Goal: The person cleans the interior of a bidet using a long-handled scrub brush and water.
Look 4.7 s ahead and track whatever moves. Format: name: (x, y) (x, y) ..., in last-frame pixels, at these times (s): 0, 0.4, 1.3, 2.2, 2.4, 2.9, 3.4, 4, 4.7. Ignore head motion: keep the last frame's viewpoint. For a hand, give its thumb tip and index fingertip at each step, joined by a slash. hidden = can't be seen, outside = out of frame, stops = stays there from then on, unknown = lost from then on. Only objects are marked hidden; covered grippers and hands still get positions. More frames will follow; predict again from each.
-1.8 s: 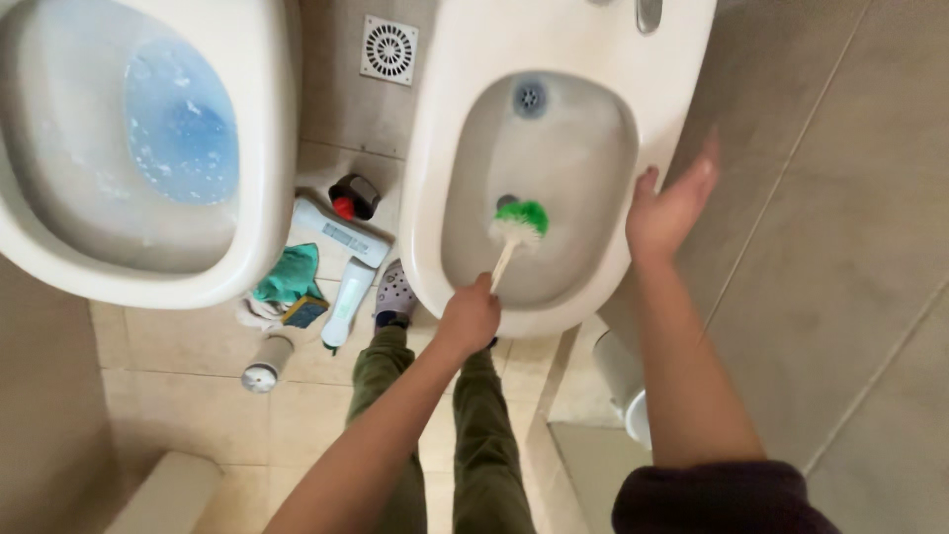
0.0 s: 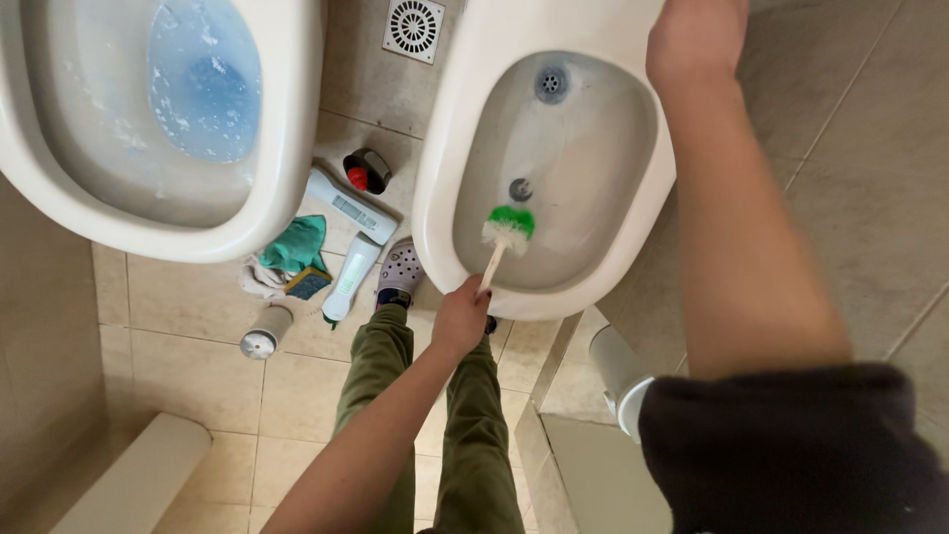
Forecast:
white long-handled scrub brush with green bristles: (495, 260) (498, 264) (532, 170) (522, 117) (502, 174) (497, 161) (521, 147) (491, 178) (507, 211)
left hand: (486, 293)/(486, 275) (500, 288)/(503, 282) (429, 157)/(438, 64) (438, 204)/(437, 62) (441, 202)/(437, 57) (441, 200)/(434, 56) (440, 198)/(439, 51) (449, 198)/(443, 45) (452, 195)/(444, 40)
right hand: outside/(680, 2) (505, 308)/(533, 275) (522, 229)/(527, 194) (517, 179)/(523, 143) (514, 241)/(514, 199) (502, 236)/(505, 192) (504, 213)/(513, 175) (494, 249)/(498, 211) (515, 274)/(518, 239)

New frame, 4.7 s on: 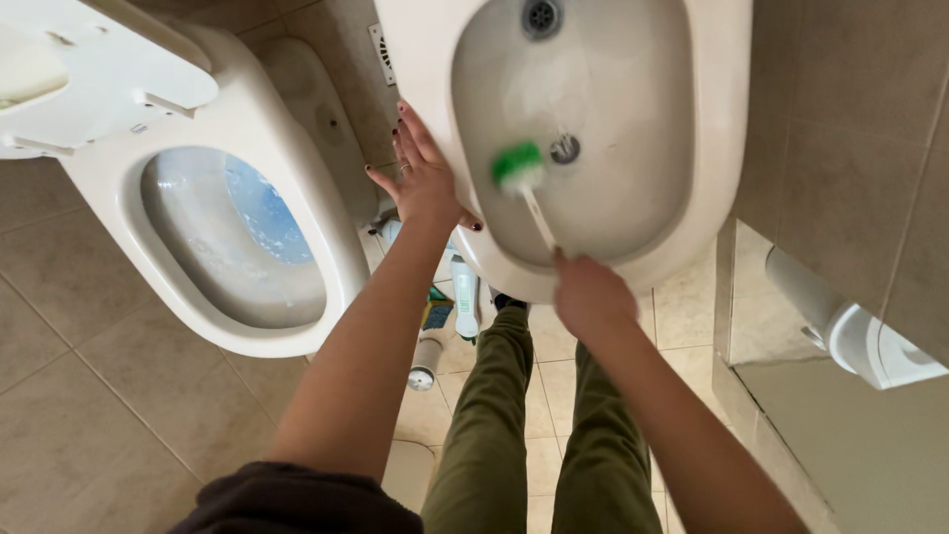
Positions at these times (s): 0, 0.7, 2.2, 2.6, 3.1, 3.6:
white long-handled scrub brush with green bristles: (540, 223) (486, 132) (568, 55) (570, 46) (546, 76) (506, 75)
left hand: (483, 232)/(403, 113) (461, 161)/outside (455, 171)/outside (458, 165)/outside (458, 169)/(449, 3) (468, 168)/outside
right hand: (570, 282)/(565, 242) (504, 187)/(497, 148) (570, 75)/(558, 52) (579, 87)/(583, 58) (546, 92)/(537, 70) (501, 140)/(509, 99)

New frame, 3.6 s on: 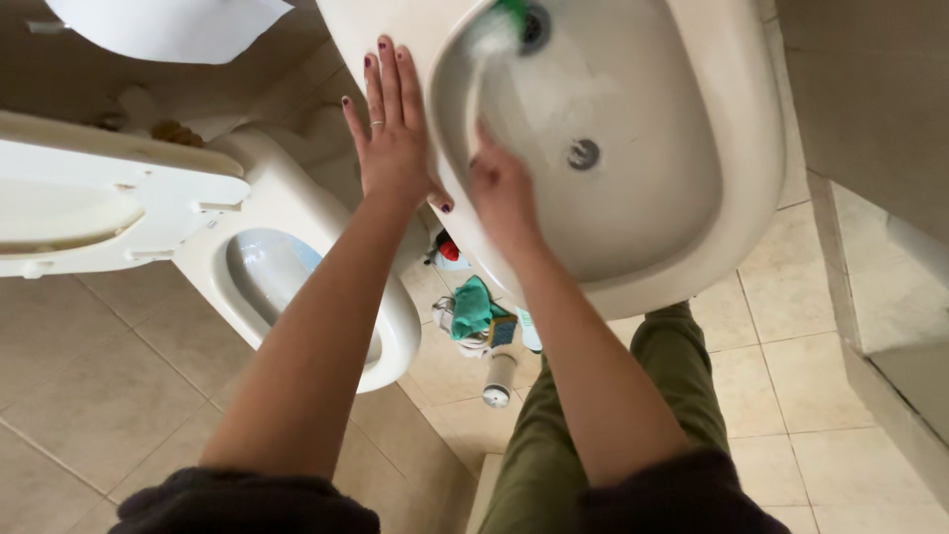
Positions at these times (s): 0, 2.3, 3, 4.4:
white long-handled scrub brush with green bristles: (476, 104) (544, 253) (545, 257) (685, 124)
left hand: (449, 209)/(395, 45) outside (496, 256)/(394, 187) (491, 263)/(415, 210)
right hand: (482, 171)/(485, 126) (588, 296)/(563, 257) (602, 271)/(564, 256) (698, 105)/(710, 106)

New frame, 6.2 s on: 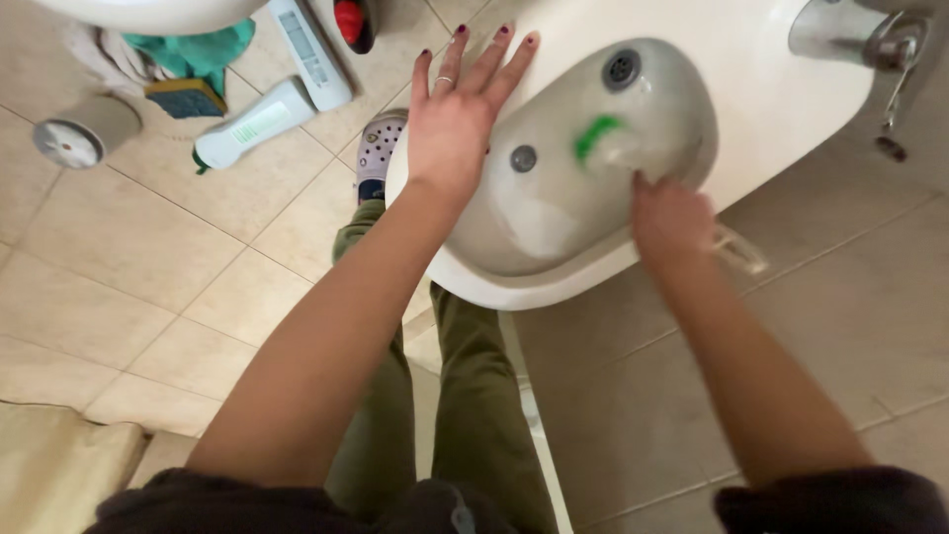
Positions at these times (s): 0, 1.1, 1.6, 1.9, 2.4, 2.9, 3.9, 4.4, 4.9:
white long-handled scrub brush with green bristles: (641, 181) (612, 243) (618, 299) (608, 279) (628, 139) (575, 169) (516, 195) (530, 177) (548, 108)
left hand: (470, 127)/(530, 39) (519, 106)/(539, 32) (851, 66)/(897, 6) unknown
right hand: (651, 209)/(644, 177) (608, 254)/(612, 247) (570, 250)/(574, 237) (586, 252)/(581, 211) (617, 200)/(623, 161) (589, 200)/(593, 153) (516, 248)/(526, 196) (523, 230)/(530, 185) (523, 156)/(547, 107)

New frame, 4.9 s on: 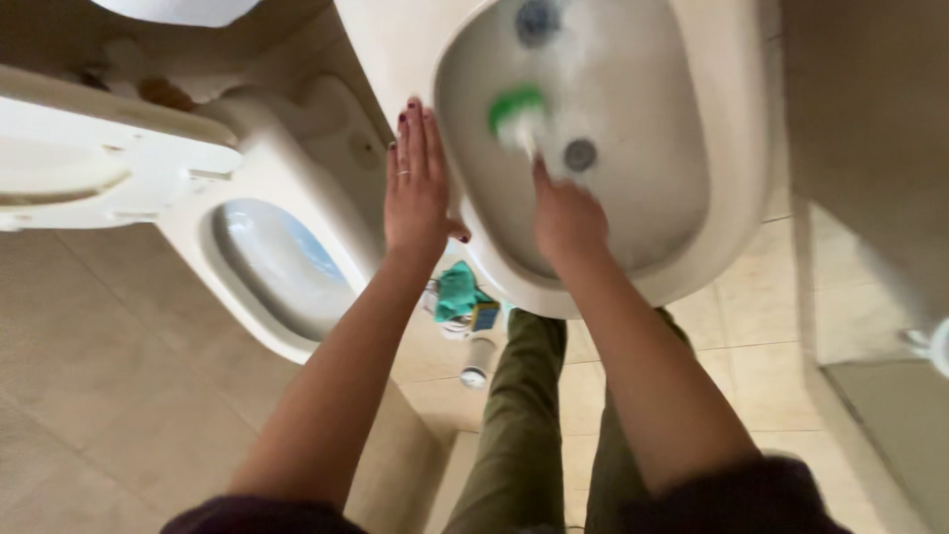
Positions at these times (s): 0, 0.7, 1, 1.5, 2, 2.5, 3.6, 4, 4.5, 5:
white long-handled scrub brush with green bristles: (534, 156) (513, 206) (575, 249) (626, 275) (598, 251) (581, 225) (678, 147) (663, 211) (693, 158) (664, 103)
left hand: (465, 241)/(421, 118) (465, 225)/(416, 97) (469, 226)/(421, 98) (477, 233)/(451, 116) (607, 263)/(591, 254) (587, 251)/(572, 227) (645, 204)/(660, 150) (628, 242)/(649, 205) (668, 205)/(675, 159) (624, 51)/(638, 37)
right hand: (550, 202)/(538, 152) (539, 243)/(510, 203) (595, 264)/(574, 255) (660, 275)/(612, 265) (610, 273)/(613, 249) (735, 231)/(752, 192) (767, 175)/(813, 139) (766, 166)/(814, 126) (769, 173)/(804, 130) (775, 178)/(817, 137)

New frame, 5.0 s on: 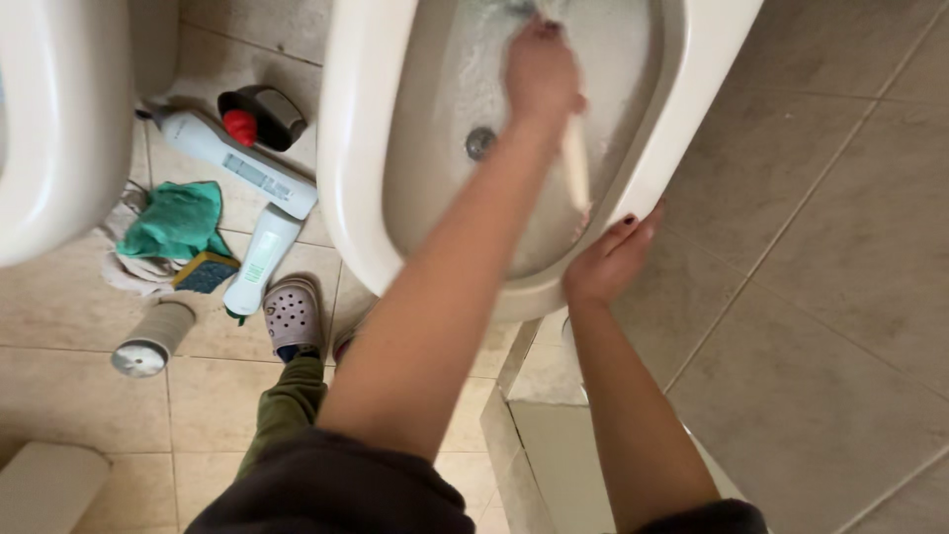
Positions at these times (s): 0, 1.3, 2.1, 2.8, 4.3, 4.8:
white long-handled scrub brush with green bristles: (564, 111) (516, 157) (518, 236) (413, 230) (483, 78) (620, 101)
left hand: (558, 35)/(567, 34) (487, 173)/(509, 145) (504, 240)/(515, 217) (376, 235)/(379, 225) (502, 33)/(506, 12) (597, 132)/(599, 88)

